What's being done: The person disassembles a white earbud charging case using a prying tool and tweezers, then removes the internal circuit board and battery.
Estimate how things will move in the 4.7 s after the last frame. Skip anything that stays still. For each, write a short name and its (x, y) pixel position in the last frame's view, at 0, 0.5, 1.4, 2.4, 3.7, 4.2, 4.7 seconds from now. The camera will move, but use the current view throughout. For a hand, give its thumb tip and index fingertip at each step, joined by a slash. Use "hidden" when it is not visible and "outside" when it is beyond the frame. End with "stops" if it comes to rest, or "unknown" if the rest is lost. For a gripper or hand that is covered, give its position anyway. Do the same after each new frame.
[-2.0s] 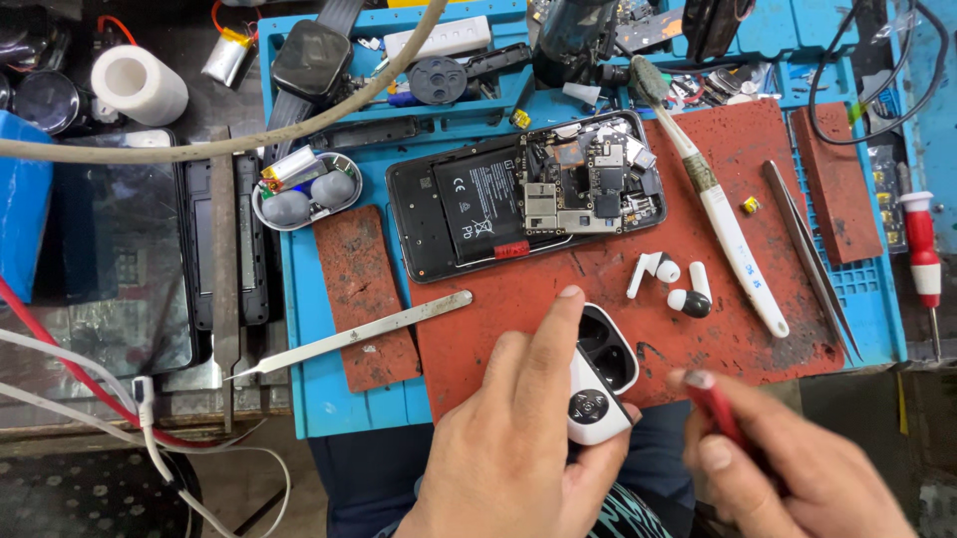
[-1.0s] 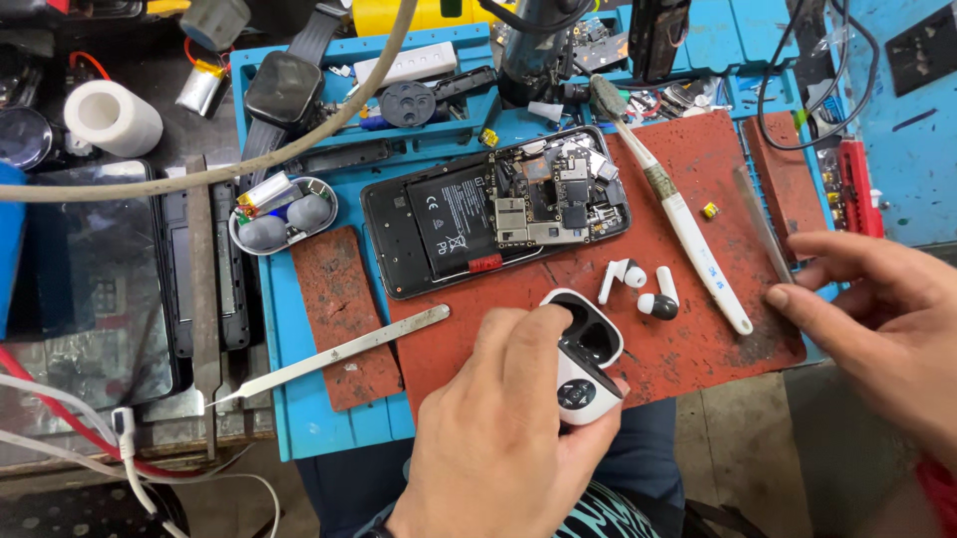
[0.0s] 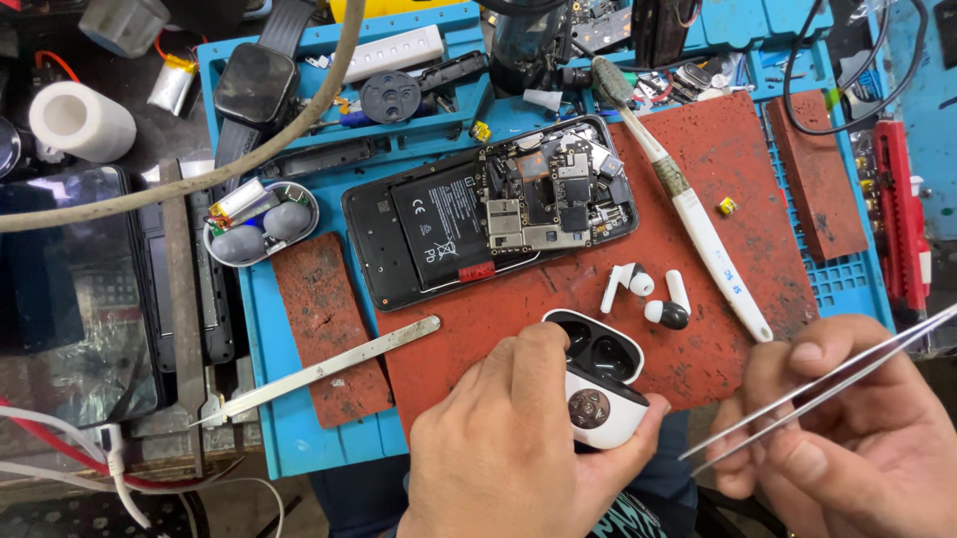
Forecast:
white earbud charging case: (600, 381) (603, 383) (599, 382) (589, 384) (588, 383) (576, 384) (568, 378)
metal tweezers: (830, 384) (825, 399) (797, 420) (822, 477) (807, 450) stops
left hand: (654, 419)/(557, 333) (657, 424)/(561, 338) (662, 418)/(556, 348) (653, 415)/(552, 344) (644, 416)/(557, 346) (623, 400)/(555, 354) (615, 404)/(548, 347)
right hand: (798, 444)/(802, 367) (850, 406)/(830, 375) (767, 438)/(774, 389) (782, 443)/(853, 418) (731, 416)/(739, 407) (716, 429)/(721, 408) (731, 430)/(775, 409)

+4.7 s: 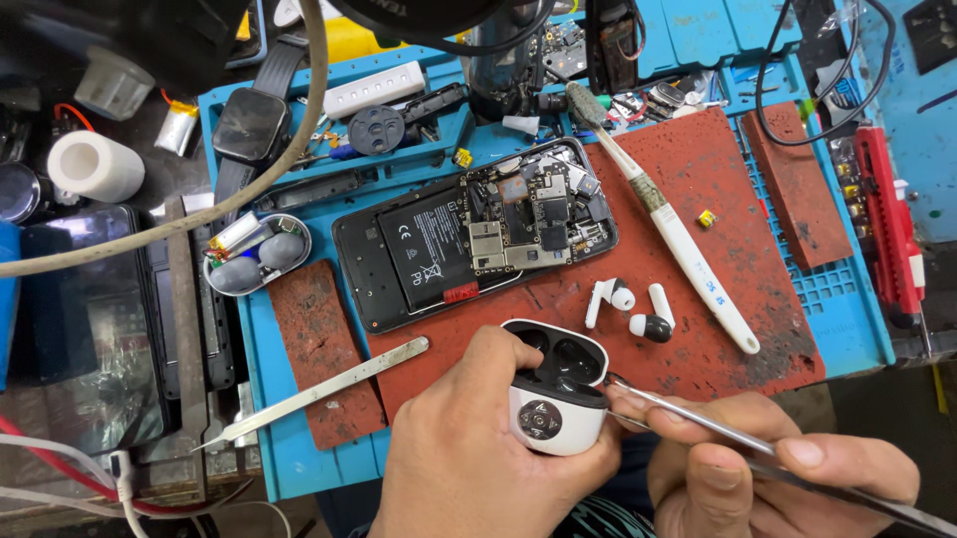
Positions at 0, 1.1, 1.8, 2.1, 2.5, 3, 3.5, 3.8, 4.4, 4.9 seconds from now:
white earbud charging case: (558, 389) (531, 393) (537, 389) (538, 389) (541, 391) (541, 388) (544, 390) (548, 394) (547, 401) (545, 403)
metal tweezers: (778, 456) (701, 465) (756, 457) (755, 457) (757, 464) (722, 462) (701, 463) (750, 438) (732, 423) (693, 472)
left hand: (605, 413)/(537, 358) (582, 424)/(510, 371) (588, 421)/(522, 369) (593, 424)/(525, 371) (591, 425)/(525, 374) (589, 412)/(519, 359) (582, 418)/(520, 370) (587, 422)/(525, 372) (591, 422)/(524, 372) (603, 438)/(514, 373)
right hand: (722, 435)/(766, 413) (741, 451)/(671, 403) (704, 451)/(773, 430) (704, 447)/(780, 427) (701, 444)/(700, 418) (705, 438)/(688, 395) (727, 465)/(672, 396) (710, 421)/(689, 392) (682, 417)/(679, 399) (752, 499)/(656, 436)

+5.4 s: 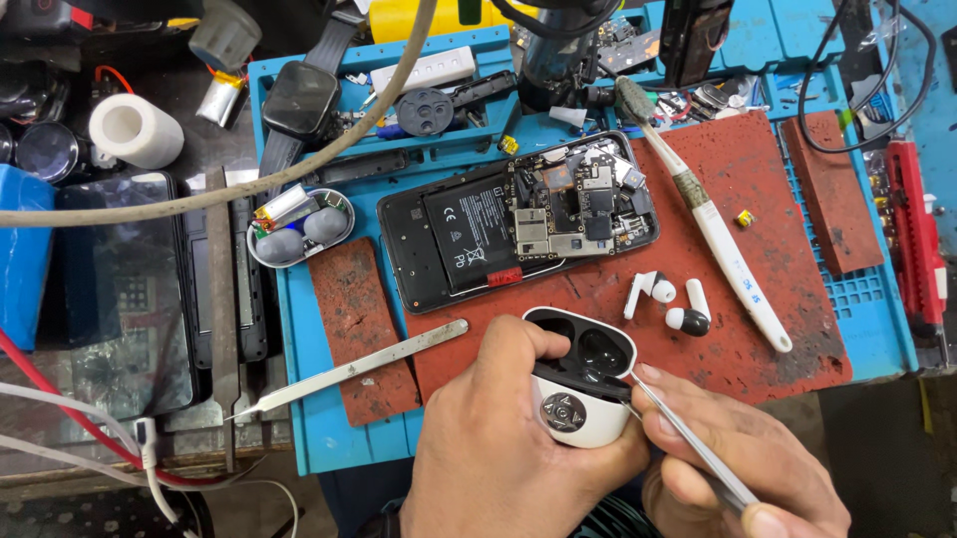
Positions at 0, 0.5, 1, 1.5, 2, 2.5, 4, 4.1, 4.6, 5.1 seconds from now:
white earbud charging case: (585, 380) (585, 375) (590, 353) (540, 393) (504, 434) (506, 441) (497, 456) (501, 459) (510, 458) (520, 448)
metal tweezers: (709, 460) (808, 410) (794, 465) (770, 481) (725, 491) (676, 502) (668, 480) (677, 472) (673, 524) (661, 509)
left hand: (647, 415)/(555, 351) (630, 411)/(555, 348) (660, 438)/(590, 319) (593, 476)/(580, 350) (424, 319)/(544, 313) (468, 337)/(539, 358) (450, 358)/(526, 361) (457, 363)/(532, 365) (464, 375)/(528, 371) (486, 392)/(527, 368)
right hand: (769, 503)/(673, 420) (773, 418)/(838, 389) (712, 442)/(793, 427) (697, 455)/(756, 435) (769, 489)/(655, 455) (697, 518)/(613, 458) (631, 496)/(624, 457) (665, 489)/(713, 439) (669, 509)/(609, 472) outside/(638, 491)

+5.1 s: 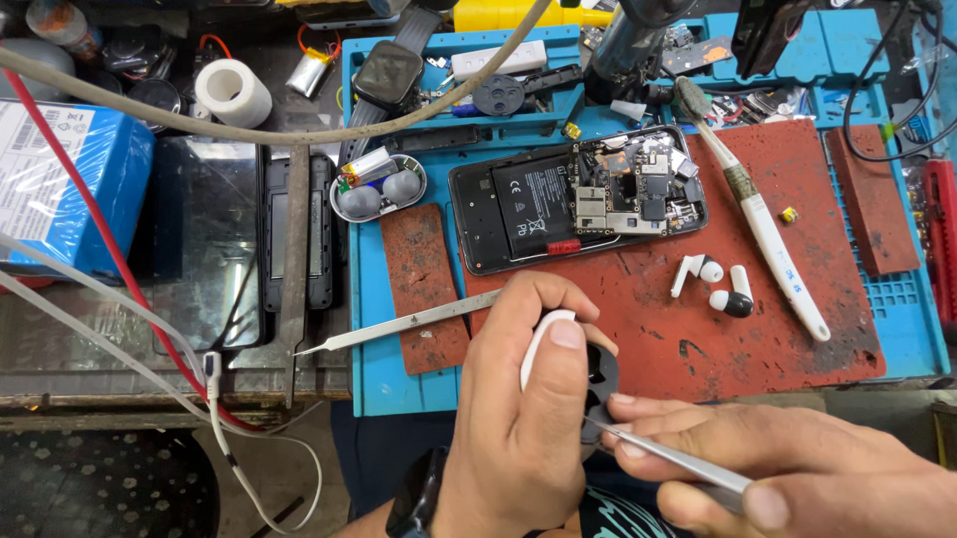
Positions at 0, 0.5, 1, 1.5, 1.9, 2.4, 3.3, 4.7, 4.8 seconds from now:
white earbud charging case: (586, 377) (598, 384) (599, 392) (578, 380) (571, 391) (555, 393) (545, 394) (540, 384) (534, 378)
metal tweezers: (695, 469) (696, 475) (758, 455) (646, 493) (727, 469) (706, 444) (667, 492) (643, 466) (633, 468)
left hand: (564, 320)/(591, 314) (592, 337)/(596, 318) (567, 338)/(597, 324) (517, 323)/(576, 308) (508, 293)/(588, 312) (495, 287)/(586, 327) (488, 291)/(582, 327) (469, 296)/(560, 313) (461, 288)/(557, 306)
right hand: (750, 493)/(671, 455) (710, 529)/(652, 467) (695, 511)/(653, 443) (657, 535)/(625, 472) (761, 485)/(677, 461) (716, 460)/(657, 431) (655, 507)/(600, 454) (684, 515)/(612, 428) (671, 523)/(603, 433)

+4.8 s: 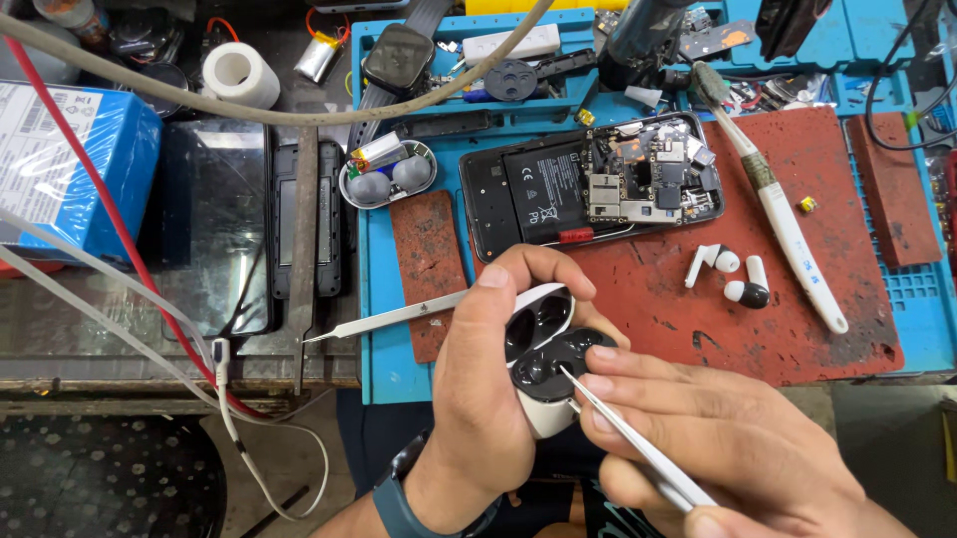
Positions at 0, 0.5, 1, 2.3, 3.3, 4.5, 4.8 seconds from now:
white earbud charging case: (552, 363) (554, 356) (572, 380) (629, 359) (609, 373) (588, 359) (589, 364)
metal tweezers: (652, 454) (639, 462) (808, 378) (822, 345) (821, 423) (784, 413) (797, 385)
left hand: (478, 271)/(575, 291) (474, 269)/(576, 285) (508, 287)/(596, 309) (646, 351)/(612, 287) (667, 443)/(635, 325) (667, 434)/(606, 327) (669, 439)/(610, 328)
right hand: (692, 509)/(620, 420) (599, 482)/(616, 445) (773, 373)/(762, 365) (693, 400)/(834, 325) (816, 400)/(746, 385) (737, 415)/(719, 381) (750, 394)/(735, 365)

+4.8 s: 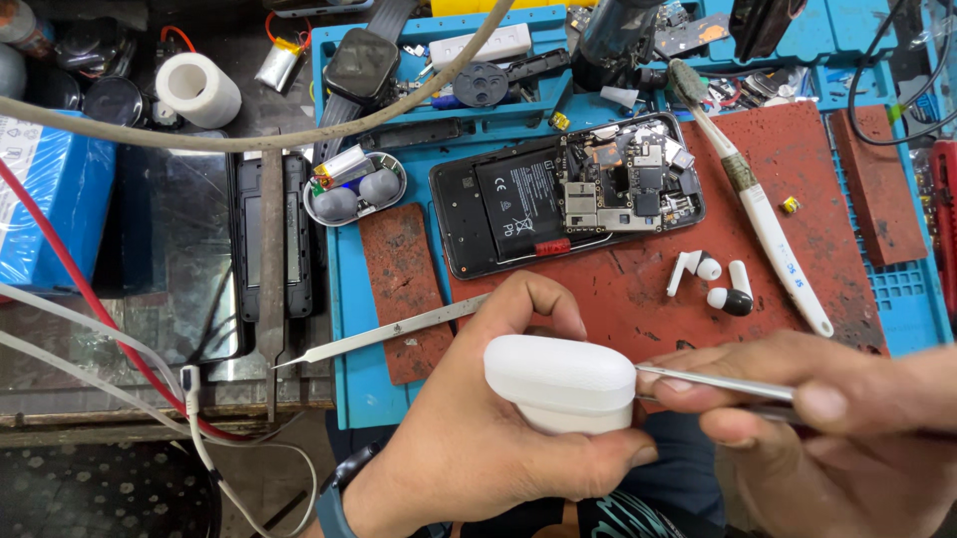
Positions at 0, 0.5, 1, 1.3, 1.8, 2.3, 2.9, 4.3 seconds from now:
white earbud charging case: (561, 383) (560, 372) (570, 382) (576, 388) (567, 362) (567, 364) (590, 337) (608, 383)
metal tweezers: (778, 396) (763, 403) (826, 320) (833, 300) (832, 402) (816, 457) (870, 270) (817, 471)
left hand: (643, 461)/(584, 342) (641, 425)/(567, 335) (647, 436)/(577, 335) (649, 442)/(576, 335) (643, 408)/(583, 318) (645, 411)/(588, 312) (613, 378)/(597, 252) (657, 492)/(581, 300)
right hand: (730, 406)/(714, 375) (704, 375)/(726, 344) (711, 368)/(770, 313) (711, 374)/(755, 310) (708, 378)/(756, 350) (687, 432)/(758, 420) (816, 290)/(858, 253) (792, 482)/(759, 462)

